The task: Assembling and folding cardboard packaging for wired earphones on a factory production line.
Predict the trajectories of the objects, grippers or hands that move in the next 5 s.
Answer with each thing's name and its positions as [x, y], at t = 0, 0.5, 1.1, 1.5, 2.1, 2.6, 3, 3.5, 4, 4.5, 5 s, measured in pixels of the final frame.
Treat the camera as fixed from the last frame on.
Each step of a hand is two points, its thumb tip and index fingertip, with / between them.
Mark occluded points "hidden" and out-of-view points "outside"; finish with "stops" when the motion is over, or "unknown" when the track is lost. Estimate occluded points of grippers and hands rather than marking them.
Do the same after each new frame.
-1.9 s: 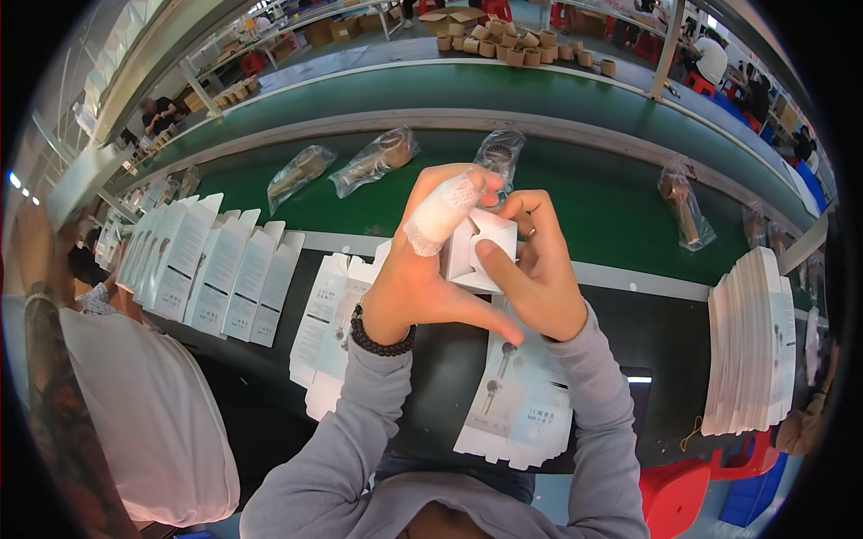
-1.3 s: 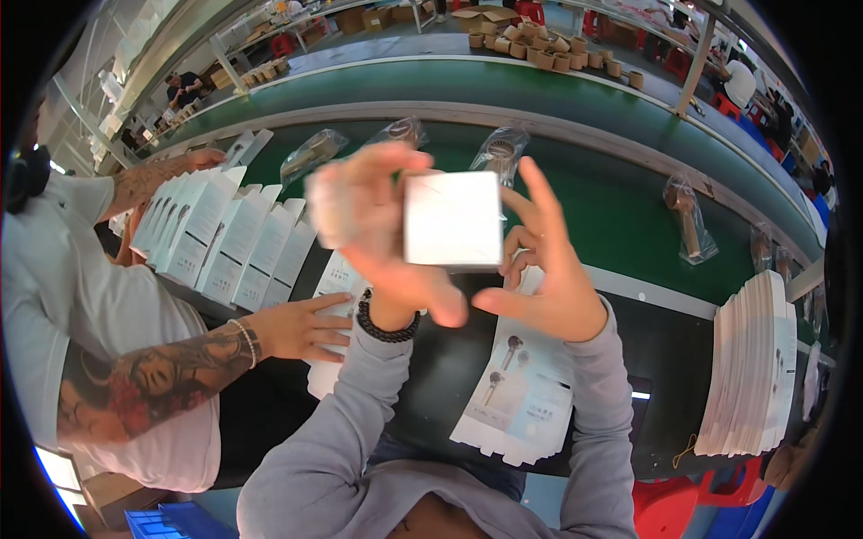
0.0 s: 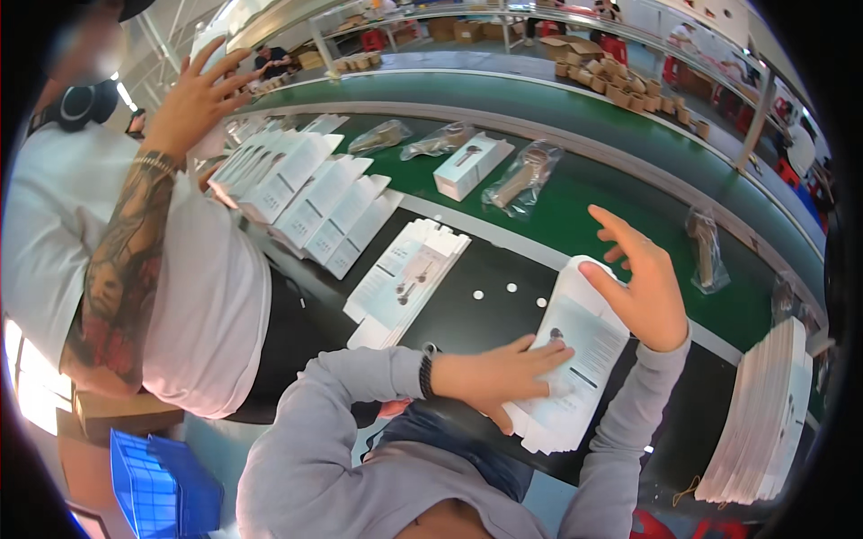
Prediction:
white printed earphone carton: [573, 353] [585, 366] [554, 362] [628, 274] [668, 222] [682, 232] [633, 238] [636, 242] [632, 245] [610, 245] [599, 196]
left hand: [502, 433]/[575, 390] [516, 437]/[575, 404] [517, 314]/[578, 206] [522, 396]/[575, 122] [638, 238]/[615, 140] [631, 287]/[648, 174] [607, 315]/[625, 186] [636, 248]/[645, 192] [625, 234]/[650, 217] [626, 311]/[625, 183] [623, 258]/[550, 105]
right hand: [588, 271]/[598, 214] [612, 278]/[617, 225] [546, 442]/[555, 266] [565, 368]/[683, 243] [686, 216]/[723, 202] [636, 244]/[722, 194] [614, 289]/[676, 183] [647, 282]/[671, 208] [663, 261]/[667, 213] [620, 248]/[620, 227] [610, 255]/[655, 200]

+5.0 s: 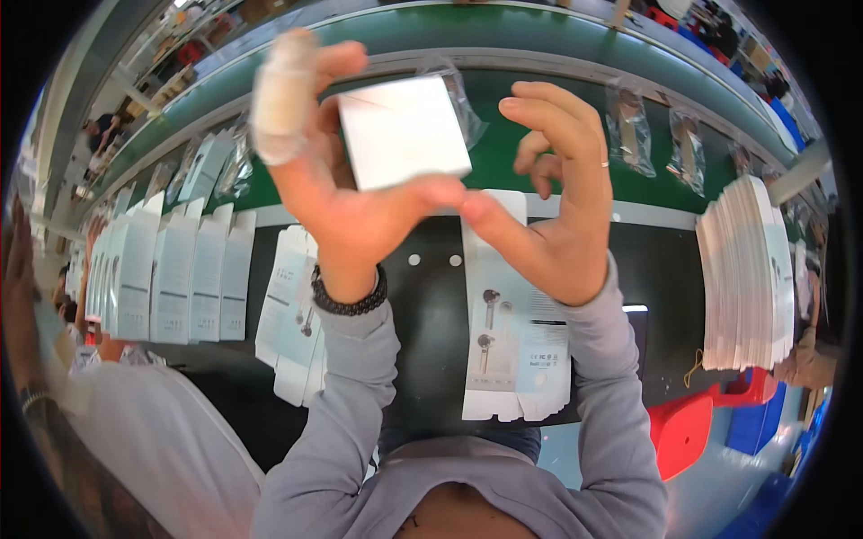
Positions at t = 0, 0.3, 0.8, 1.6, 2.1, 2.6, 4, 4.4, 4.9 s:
white printed earphone carton: [402, 135] [403, 170] [345, 125] [354, 128] [433, 127] stops
white printed earphone carton: [515, 323] [515, 323] [515, 323] [515, 323] [515, 323] [515, 323] [695, 205] [495, 163] [586, 145]
left hand: [481, 219]/[264, 47] [466, 223]/[413, 67] [351, 155]/[300, 123] [408, 134]/[367, 83] [532, 173]/[560, 109] [615, 300]/[651, 251] [702, 274]/[753, 170] [658, 194]/[604, 113] [736, 346]/[692, 154]
right hand: [464, 199]/[505, 94] [453, 230]/[452, 107] [613, 497]/outside outside unknown

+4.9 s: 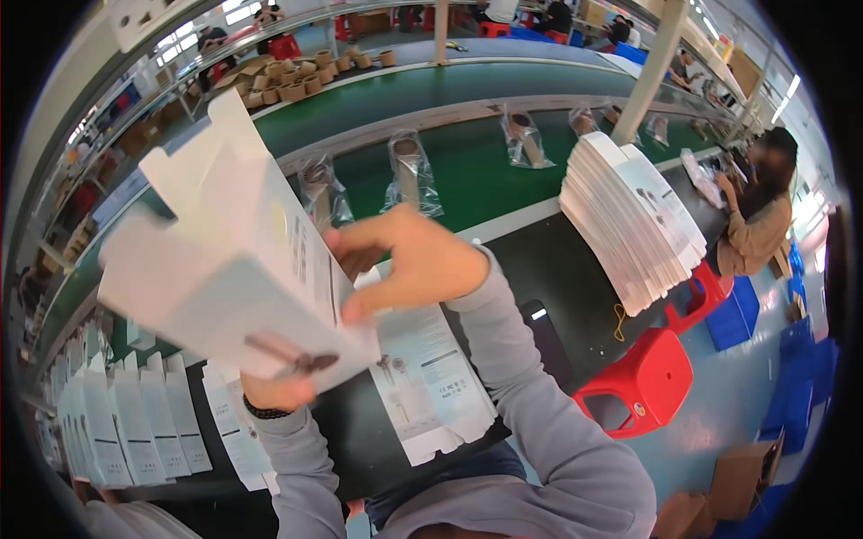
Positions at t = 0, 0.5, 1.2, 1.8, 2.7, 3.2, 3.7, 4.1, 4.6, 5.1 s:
white printed earphone carton: [249, 263] [313, 255] [280, 321] [296, 324] [235, 233] [250, 197] [264, 226] [227, 259] stops
white printed earphone carton: [425, 375] [425, 375] [425, 375] [425, 375] [425, 375] [425, 375] [425, 375] [411, 278] [342, 265] [312, 235]
left hand: [312, 395]/[265, 235] [376, 351]/[220, 257] [281, 365]/[239, 357] [307, 365]/[214, 377] [238, 260]/[189, 214] [275, 238]/[231, 232] [279, 235]/[236, 224] [393, 401]/[293, 274] [359, 334]/[293, 227] [333, 277]/[242, 212]
right hand: [350, 320]/[318, 261] [326, 335]/[297, 207] [316, 378]/[277, 262] [298, 332]/[285, 313] [330, 290]/[288, 219] [419, 395]/[381, 349] [449, 452]/[415, 417] [487, 304]/[467, 292] [391, 217]/[386, 217] [385, 227]/[395, 160]

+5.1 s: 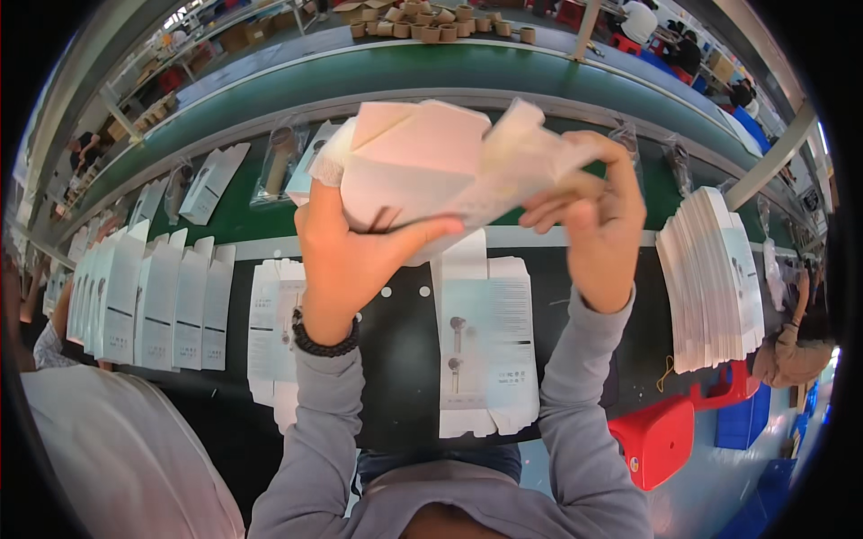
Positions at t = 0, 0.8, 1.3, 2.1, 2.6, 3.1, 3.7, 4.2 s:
white printed earphone carton: [445, 175] [491, 200] [521, 257] [389, 343] [446, 321] [440, 291] [386, 150] [386, 150]
left hand: [453, 230]/[377, 119] [514, 319]/[497, 215] [547, 331]/[532, 334] [529, 466]/[517, 394] [545, 432]/[544, 446] [509, 383]/[553, 212] [382, 187]/[319, 148] outside
right hand: [549, 202]/[566, 135] [476, 240]/[502, 149] [615, 261]/[580, 174] [473, 365]/[441, 327] [462, 337]/[444, 265] [506, 313]/[498, 258] [550, 304]/[536, 229] [619, 259]/[614, 194]

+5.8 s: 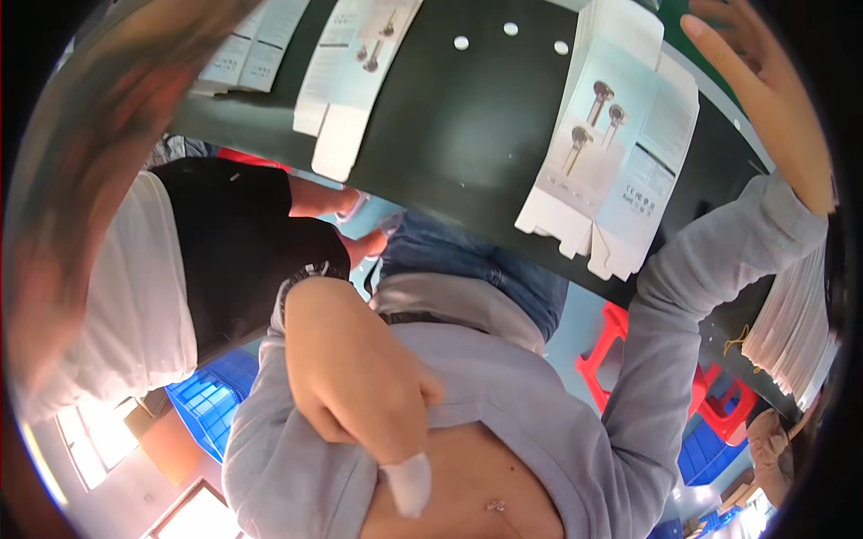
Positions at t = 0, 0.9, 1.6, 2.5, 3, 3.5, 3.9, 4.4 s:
white printed earphone carton: [615, 141] [615, 141] [615, 141] [615, 141] [613, 129] [763, 137] hidden hidden
left hand: [369, 461]/[397, 480] [175, 354]/[139, 317] [485, 484]/[493, 358] [337, 332]/[415, 258] [395, 300]/[427, 253] [244, 273]/[278, 262] unknown
right hand: [694, 75]/[693, 17] [702, 32]/outside [669, 29]/outside [584, 162]/[584, 54] [537, 282]/[548, 225] [710, 247]/[747, 241] unknown

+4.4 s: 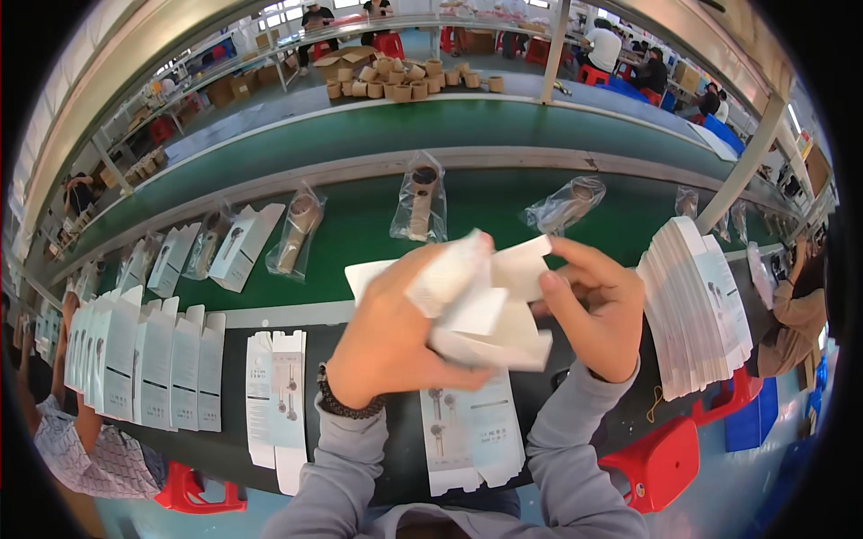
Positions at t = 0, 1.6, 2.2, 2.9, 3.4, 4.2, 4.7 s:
white printed earphone carton: [472, 307] [444, 382] [444, 382] [444, 382] [442, 369] [466, 248] [441, 237]
left hand: [484, 360]/[481, 239] outside/[410, 536] [411, 525]/[407, 513] [385, 523]/[375, 511] [285, 450]/[225, 408] [375, 360]/[281, 262] [419, 381]/[355, 194]
right hand: [538, 283]/[534, 244] outside outside outside/[397, 528] [471, 360]/[447, 297] [479, 326]/[469, 267] [526, 300]/[536, 193]

